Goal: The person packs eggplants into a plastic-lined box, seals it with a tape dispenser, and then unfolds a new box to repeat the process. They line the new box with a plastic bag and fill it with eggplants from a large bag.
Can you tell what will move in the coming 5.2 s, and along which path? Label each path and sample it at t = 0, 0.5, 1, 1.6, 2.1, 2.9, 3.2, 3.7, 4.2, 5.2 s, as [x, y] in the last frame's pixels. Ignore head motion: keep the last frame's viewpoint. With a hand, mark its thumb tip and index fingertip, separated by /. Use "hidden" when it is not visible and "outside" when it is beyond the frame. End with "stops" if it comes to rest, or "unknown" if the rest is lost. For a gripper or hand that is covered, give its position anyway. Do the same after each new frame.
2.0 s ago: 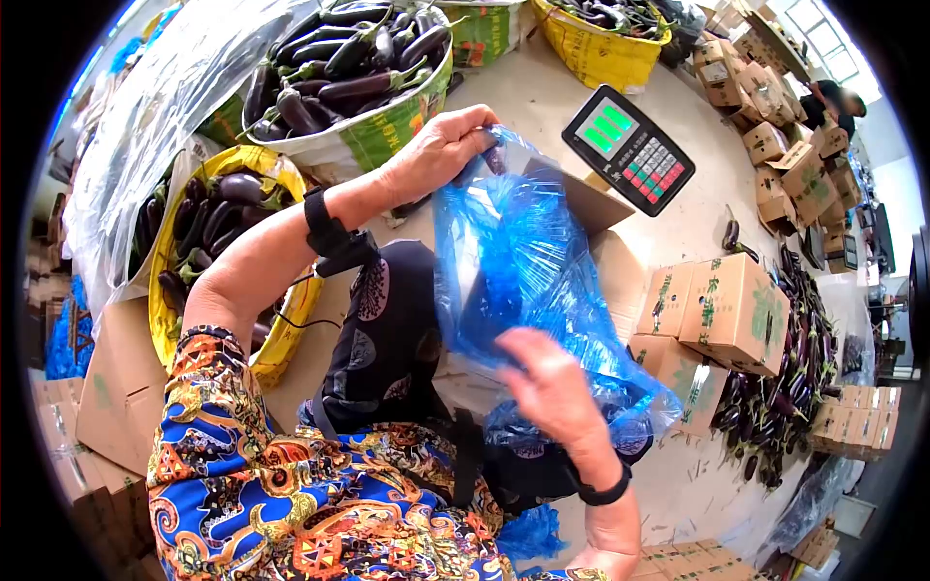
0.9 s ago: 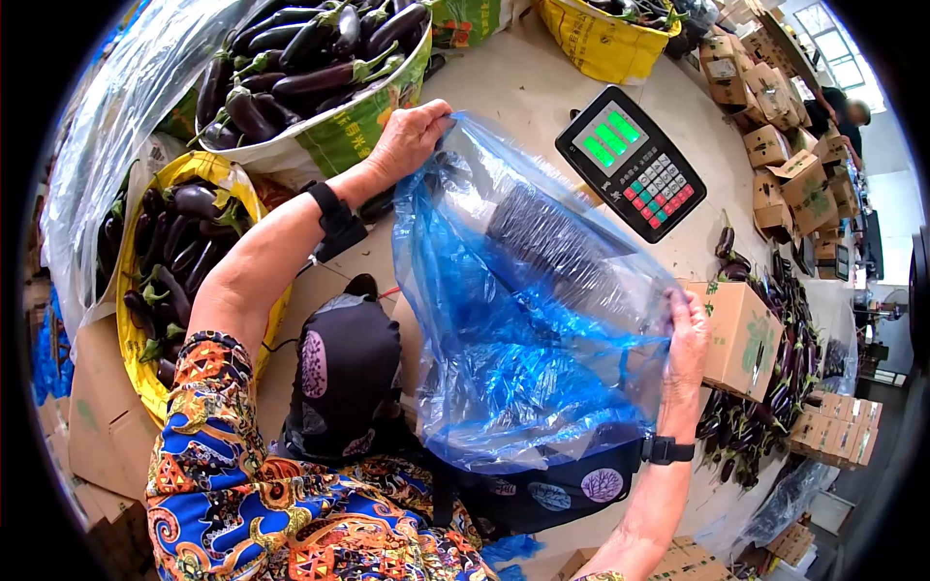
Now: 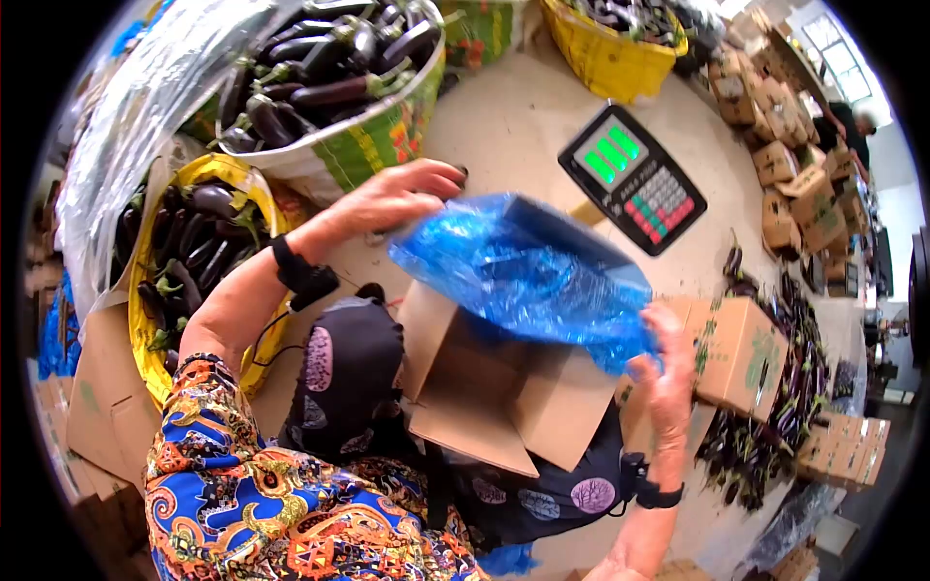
blue plastic bag: [526, 279] [493, 370] [505, 481] [458, 493] [419, 529] [477, 404] [487, 388] [470, 352] [443, 332] [473, 294]
open cardboard box: [509, 356] [509, 356] [509, 356] [509, 356] [509, 356] [509, 339] [513, 334] [511, 337] [503, 343] [546, 290]
left hand: [438, 214]/[455, 186] [481, 340]/[487, 332] [428, 405]/[441, 376] [390, 434]/[405, 414] [406, 414]/[427, 401] [394, 458]/[406, 445] [361, 440]/[390, 421] [401, 276]/[414, 250] [411, 302]/[408, 305] [230, 284]/[228, 275]
right hand: [627, 357]/[650, 319] [596, 361]/[593, 347] [569, 462]/[572, 458] [510, 509]/[507, 504] [491, 522]/[481, 514] [530, 470]/[533, 464] [581, 445]/[596, 425] [573, 366]/[614, 341] [536, 386]/[565, 373] [497, 354]/[494, 339]

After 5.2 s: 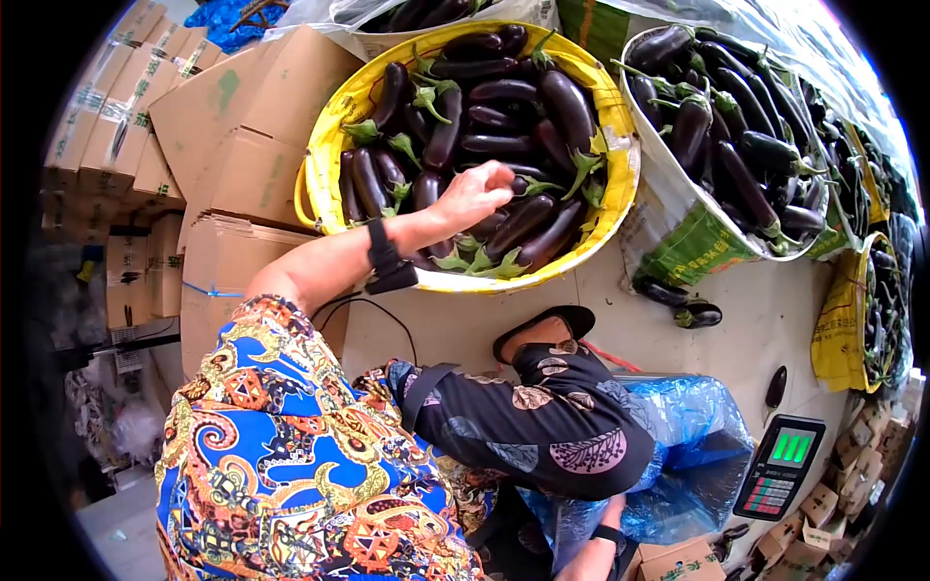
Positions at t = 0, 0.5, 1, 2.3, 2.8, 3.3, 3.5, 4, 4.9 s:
open cardboard box: [676, 465] [659, 479] stops
large purple eggplant: [568, 110] [566, 102] [576, 117] [692, 535] hidden hidden hidden hidden hidden
purple eggplant: [554, 145] [554, 145] [554, 145] [554, 145] [554, 145] [565, 161] [541, 159] [734, 512] hidden
left hand: [511, 195]/[509, 180] [587, 134]/[554, 126] [600, 149]/[592, 163] [667, 402]/[670, 401] [546, 237]/[551, 240] [541, 160]/[568, 145] [517, 164]/[541, 137] [756, 446]/[786, 480] [489, 200]/[497, 191]
right hand: [608, 467]/[614, 452] [610, 473]/[617, 458] [611, 485]/[617, 478] [683, 540]/[700, 511] [642, 429]/[648, 421] [619, 447]/[622, 438] [630, 454]/[624, 450] [775, 521]/[752, 458] [623, 447]/[639, 445]

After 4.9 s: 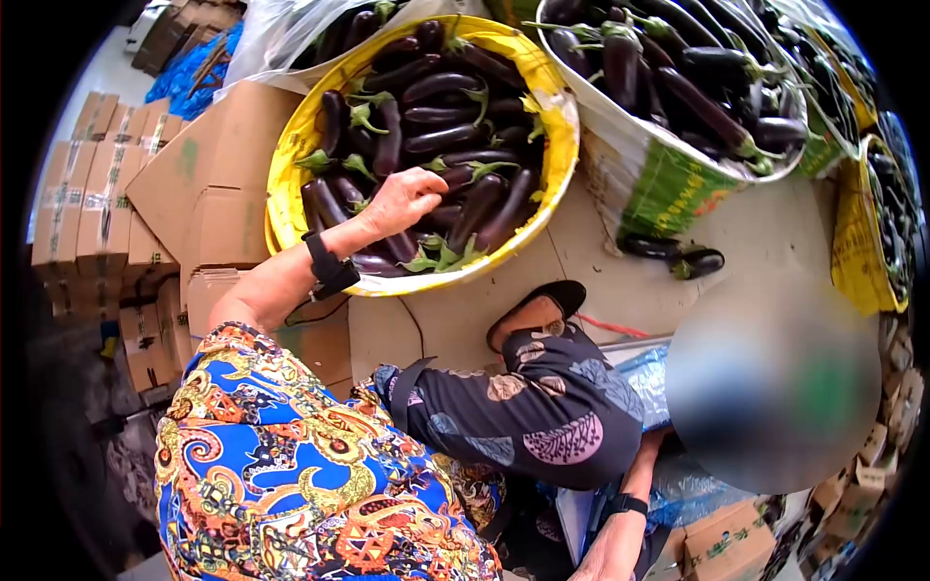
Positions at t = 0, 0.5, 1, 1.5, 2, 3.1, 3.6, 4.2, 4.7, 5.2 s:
purple eggplant: [475, 211] [481, 205] [509, 169] [714, 415] [665, 416] hidden hidden hidden hidden hidden
long purple eggplant: [507, 212] [507, 212] [507, 212] [507, 212] [507, 212] [507, 212] [500, 208] [592, 433] [652, 499] hidden
left hand: [437, 198]/[444, 187] [475, 231]/[463, 206] [480, 167]/[516, 183] [729, 446]/[703, 420] [632, 425]/[658, 412] [437, 185]/[439, 171] [499, 232]/[490, 209] [524, 354]/[617, 332] [674, 312]/[698, 300] [369, 193]/[375, 182]
right hand: [644, 416]/[662, 410] [638, 431]/[651, 418] [664, 443]/[672, 428] [691, 476]/[716, 471] [697, 474]/[717, 464] [679, 433]/[690, 429] [677, 447]/[685, 434] [729, 460]/[715, 415] [667, 484]/[666, 467] [639, 409]/[633, 402]

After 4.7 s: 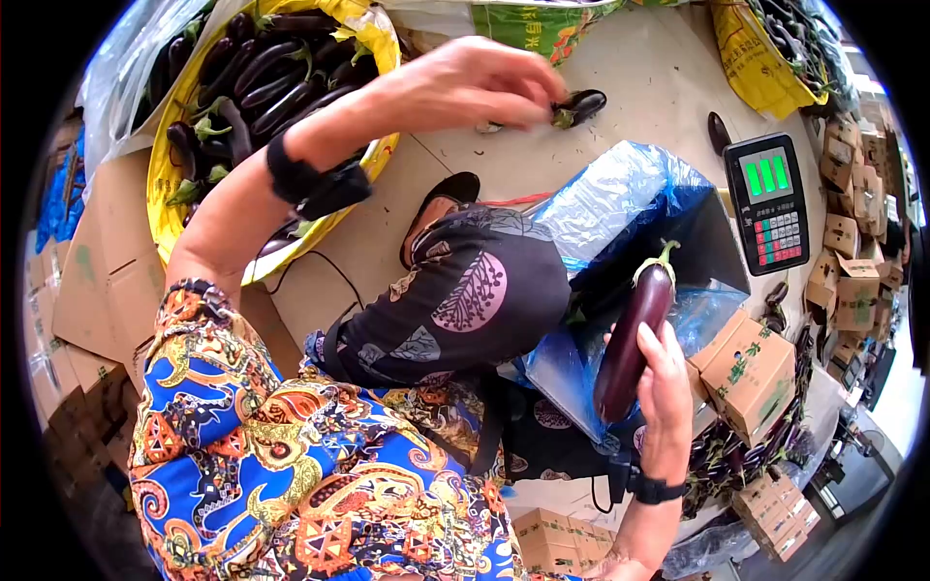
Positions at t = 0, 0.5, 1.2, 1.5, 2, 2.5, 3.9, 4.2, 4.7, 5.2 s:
long purple eggplant: [234, 200] [234, 200] [244, 146] [533, 95] [632, 320] [641, 321] hidden hidden hidden hidden
left hand: [535, 117]/[559, 99] [231, 188]/[235, 177] [250, 147]/[263, 93] [513, 69]/[576, 28] [546, 151]/[549, 143] [620, 250]/[642, 244] [640, 275]/[659, 275] [322, 52]/[345, 38] [254, 157]/[231, 157] [203, 166]/[221, 153]
right hand: [645, 322]/[636, 306] [586, 271]/[578, 268] [612, 281]/[609, 272] [682, 252]/[686, 189] [630, 312]/[632, 300] [637, 324]/[643, 304] [572, 303]/[588, 282] [577, 305]/[594, 289] [586, 311]/[599, 296] [594, 315]/[595, 306]

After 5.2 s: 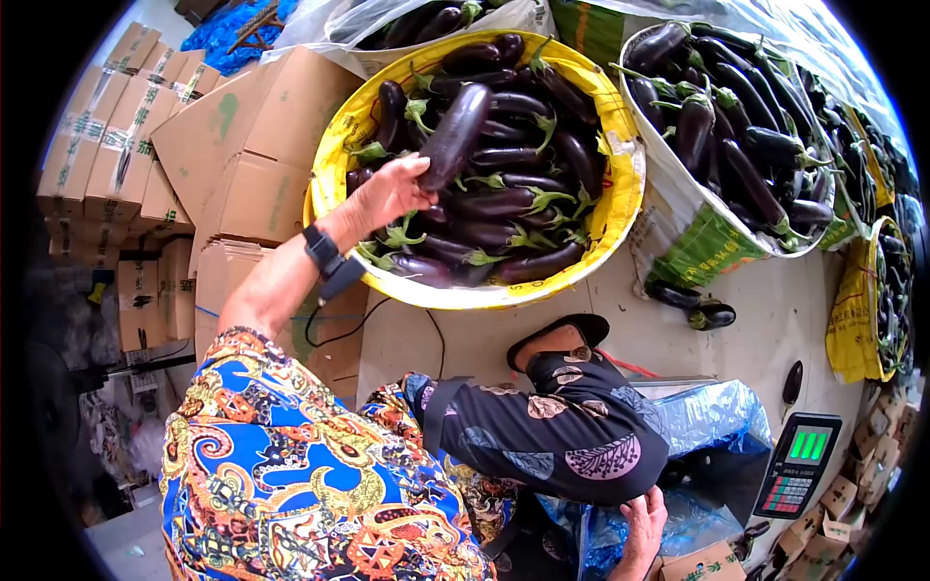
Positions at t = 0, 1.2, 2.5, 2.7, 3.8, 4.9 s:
long purple eggplant: [453, 137] [665, 521] [680, 509] [681, 500] [677, 483] hidden
purple eggplant: [494, 203] hidden hidden hidden [507, 198] [714, 537]
left hand: [426, 164]/[444, 162] [704, 431]/[700, 420] [612, 356]/[613, 346] [600, 359]/[601, 348] [506, 210]/[509, 182] [617, 571]/[643, 556]
right hand: [639, 488]/[640, 479] [709, 522]/[702, 494] [643, 515]/[668, 491] [629, 504]/[636, 488] [628, 502]/[642, 478] [737, 558]/[743, 523]

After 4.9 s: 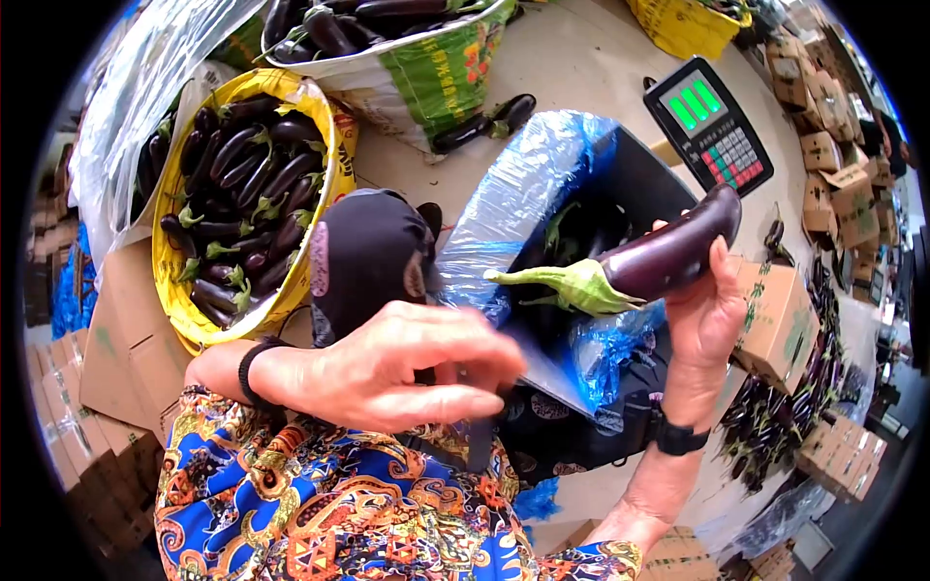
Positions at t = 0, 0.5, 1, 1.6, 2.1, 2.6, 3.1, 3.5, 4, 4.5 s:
purple eggplant: [666, 254] [599, 246] [583, 248] hidden hidden hidden hidden hidden hidden hidden
purple eggplant: [211, 295] [211, 295] [211, 295] [211, 295] [211, 295] [211, 293] [254, 154] [634, 238] [590, 244] hidden
left hand: [492, 383]/[525, 341] [583, 289]/[562, 260] [564, 288]/[546, 266] [557, 284]/[563, 247] [220, 241]/[227, 218] [241, 310]/[245, 299] [227, 249]/[198, 163] [496, 277]/[565, 247] [462, 223]/[505, 198] [209, 193]/[218, 181]
right hand: [720, 246]/[684, 211] [640, 216]/[619, 213] [601, 278]/[609, 260] [574, 266]/[577, 229] [573, 270]/[571, 239] [569, 265]/[570, 249] [576, 228]/[578, 199] [656, 208]/[627, 210] [558, 228]/[582, 205] [549, 251]/[568, 208]

